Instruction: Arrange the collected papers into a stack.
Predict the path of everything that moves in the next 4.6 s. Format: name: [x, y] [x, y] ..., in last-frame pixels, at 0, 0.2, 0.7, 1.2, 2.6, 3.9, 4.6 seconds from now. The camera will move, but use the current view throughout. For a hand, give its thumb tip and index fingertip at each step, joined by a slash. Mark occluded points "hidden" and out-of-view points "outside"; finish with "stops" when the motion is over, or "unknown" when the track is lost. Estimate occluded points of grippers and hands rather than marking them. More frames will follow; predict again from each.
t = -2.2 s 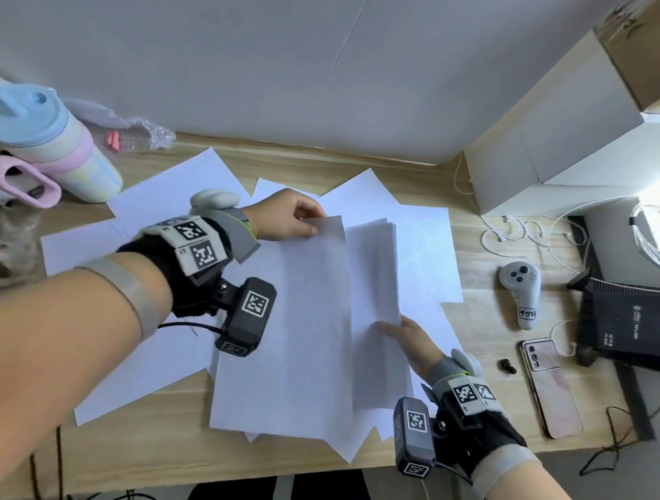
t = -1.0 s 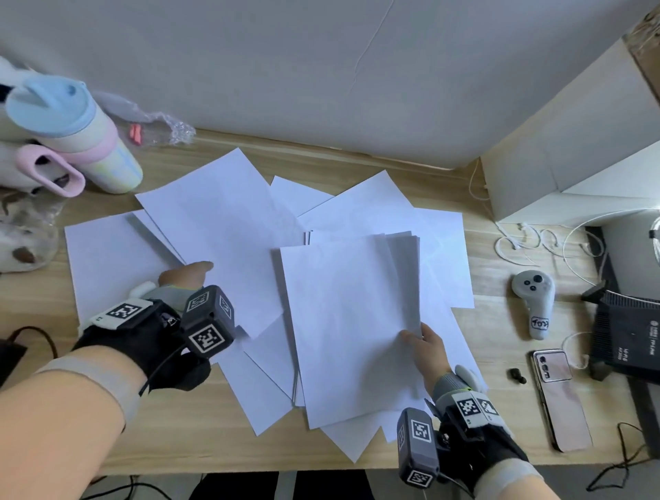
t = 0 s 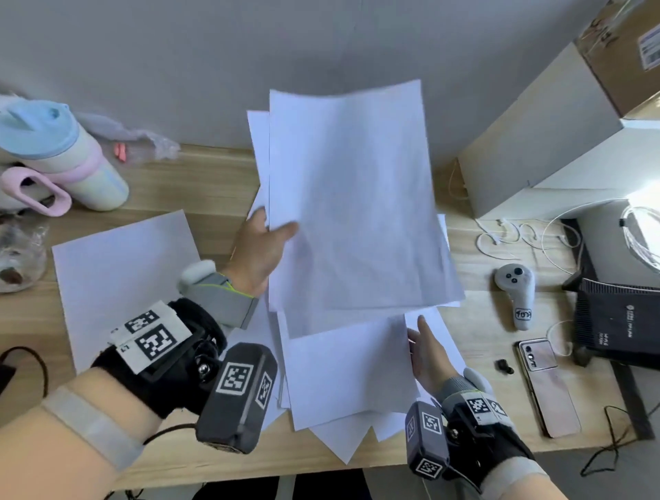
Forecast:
stack of white papers: [348, 350] [351, 368] [341, 320] [338, 321] [335, 315] [343, 249] [383, 286]
small bunch of white sheets: [353, 206] [336, 291] hidden hidden hidden hidden hidden
left hand: [298, 223]/[295, 206] [290, 292]/[289, 277] [264, 301]/[260, 300] [205, 301]/[184, 276] [283, 304]/[270, 304] [298, 271]/[296, 248] [259, 282]/[257, 285]
right hand: [418, 317]/[390, 331] [426, 313]/[393, 328] [385, 335]/[385, 336] [382, 336]/[383, 338] [383, 313]/[379, 329] [374, 278]/[377, 260] [413, 306]/[409, 295]

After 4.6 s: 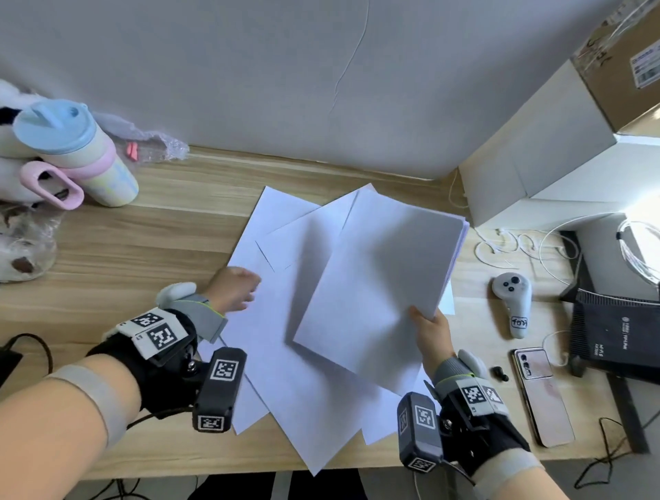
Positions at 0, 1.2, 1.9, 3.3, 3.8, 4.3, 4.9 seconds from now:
stack of white papers: [382, 289] [353, 332] [356, 332] [359, 338] [366, 328] stops
white paper sheet: [315, 366] [304, 363] [275, 354] [363, 317] hidden hidden hidden
white paper sheet: [325, 237] [325, 237] [325, 237] [325, 237] [325, 237] [345, 237] [371, 174]
left hand: [261, 280]/[259, 282] [251, 328]/[231, 323] [252, 266]/[251, 270] [314, 290]/[329, 285] [271, 278]/[263, 269] [300, 268]/[292, 275] [352, 185]/[356, 188]
right hand: [411, 309]/[407, 299] [391, 345]/[384, 338] [390, 347]/[386, 342] [399, 342]/[388, 352] [411, 346]/[407, 334] [411, 349]/[406, 336] [403, 349]/[397, 345]

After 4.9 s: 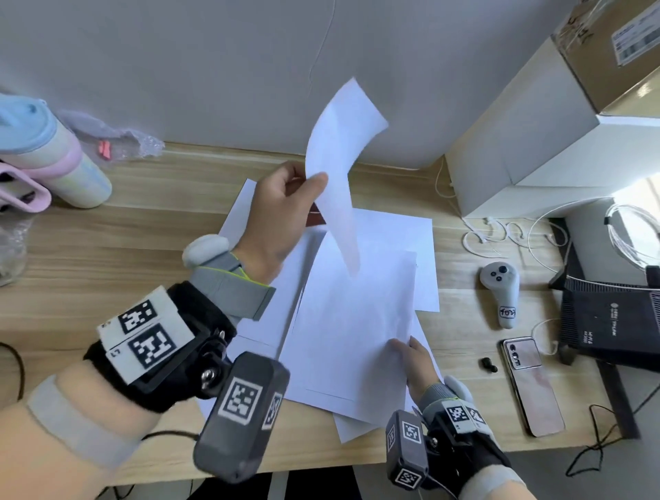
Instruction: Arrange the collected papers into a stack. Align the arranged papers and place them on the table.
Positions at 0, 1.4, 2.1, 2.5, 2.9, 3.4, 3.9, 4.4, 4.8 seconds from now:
stack of white papers: [353, 328] [341, 330] [336, 332] [332, 349] [340, 344] [337, 322] [339, 323] [336, 341] [342, 321]
white paper sheet: [340, 165] [354, 315] [351, 318] [340, 344] hidden hidden hidden hidden hidden
white paper sheet: [263, 263] [262, 259] [262, 228] [354, 226] [336, 289] [337, 313] hidden hidden hidden
white paper sheet: [247, 350] [247, 350] [247, 350] [247, 350] [247, 350] [247, 350] [226, 337] [279, 202] [320, 306]
left hand: [320, 176]/[326, 180] [217, 267]/[218, 266] [271, 208]/[278, 205] [325, 192]/[342, 171] [285, 289]/[297, 276] [250, 292]/[258, 287] [234, 302]/[229, 297] [261, 174]/[275, 164] [288, 305]/[292, 305]
right hand: [390, 344]/[384, 340] [383, 336]/[386, 335] [372, 336]/[377, 332] [372, 345]/[381, 339] [387, 354]/[375, 338] [374, 339]/[375, 335] [379, 340]/[378, 337] [379, 339]/[377, 334] [400, 306]/[375, 320]

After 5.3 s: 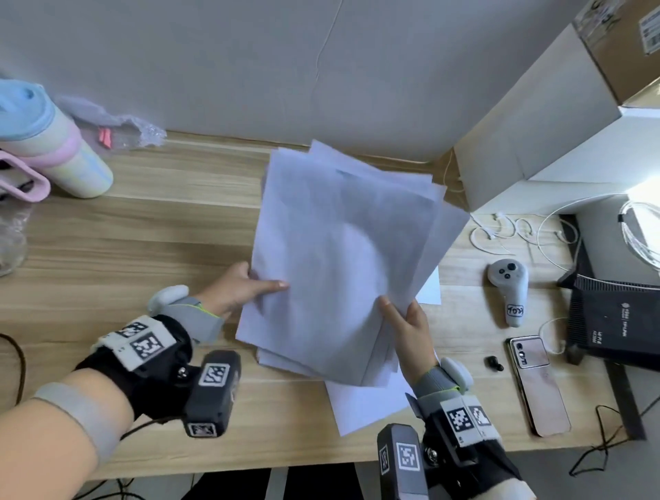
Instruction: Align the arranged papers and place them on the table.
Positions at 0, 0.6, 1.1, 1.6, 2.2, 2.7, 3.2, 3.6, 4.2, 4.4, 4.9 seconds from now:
stack of white papers: [345, 266] [314, 242] [251, 267] [262, 309] [264, 309] [271, 308] [290, 287] [297, 294] [293, 304] [290, 308] [276, 321]
white paper sheet: [371, 371] [371, 371] [367, 340] [357, 335] [398, 221] [277, 307] hidden hidden hidden hidden hidden
white paper sheet: [429, 289] [429, 289] [429, 289] [429, 289] [429, 289] [429, 289] [369, 243] [365, 237] [402, 203] [440, 149] [286, 255]
left hand: [288, 286]/[281, 276] [269, 268]/[266, 250] [223, 289]/[228, 280] [230, 318]/[229, 313] [232, 301]/[232, 314] [198, 271]/[230, 300] [242, 297]/[246, 285] [255, 299]/[255, 290] [248, 310]/[248, 300] [244, 312]/[244, 304] [221, 277]/[233, 297]
right hand: [382, 299]/[377, 289] [335, 285]/[344, 256] [390, 331]/[414, 312] [391, 332]/[405, 322] [405, 227]/[401, 216] [313, 309]/[317, 308] [420, 295]/[439, 297] [411, 290]/[416, 293] [443, 235]/[431, 237] [489, 177]/[478, 187] [373, 222]/[361, 218]

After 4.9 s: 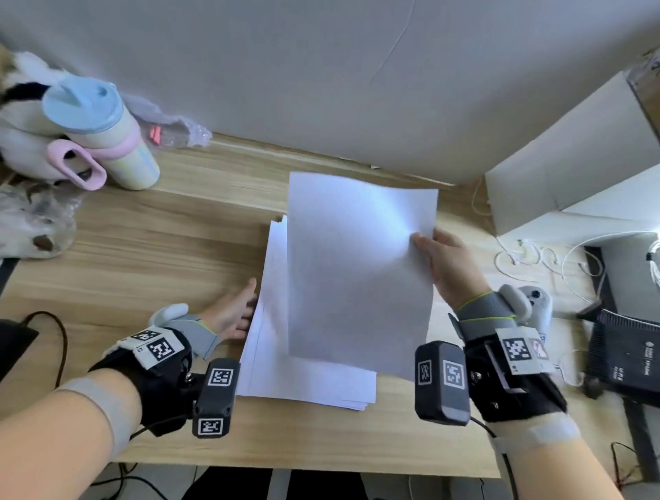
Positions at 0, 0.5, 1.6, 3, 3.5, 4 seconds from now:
stack of white papers: [304, 325] [321, 311] [363, 235] [356, 243] [353, 247] [353, 250]
white paper sheet: [359, 270] [326, 311] hidden hidden hidden hidden
left hand: [258, 278]/[263, 297] [282, 300]/[278, 303] [316, 260]/[313, 246] [313, 265]/[308, 254] [306, 270]/[308, 254] [300, 268]/[305, 264]
right hand: [412, 239]/[402, 235] [378, 275]/[373, 273] [397, 271]/[398, 260] [480, 217]/[518, 161] [334, 235]/[325, 172] [343, 223]/[354, 183]

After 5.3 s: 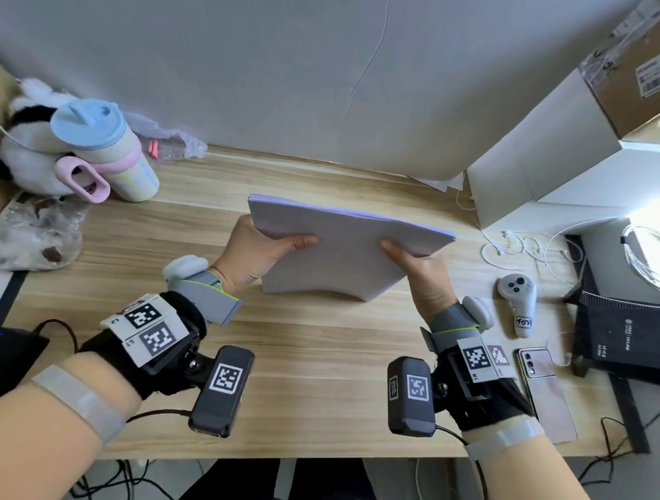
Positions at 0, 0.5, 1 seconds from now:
stack of white papers: [340, 247] [344, 236] [318, 266]
left hand: [313, 239]/[306, 216] [292, 259]/[294, 253] [276, 275]/[267, 268]
right hand: [383, 243]/[386, 228] [367, 265]/[363, 261] [359, 264]/[365, 271]

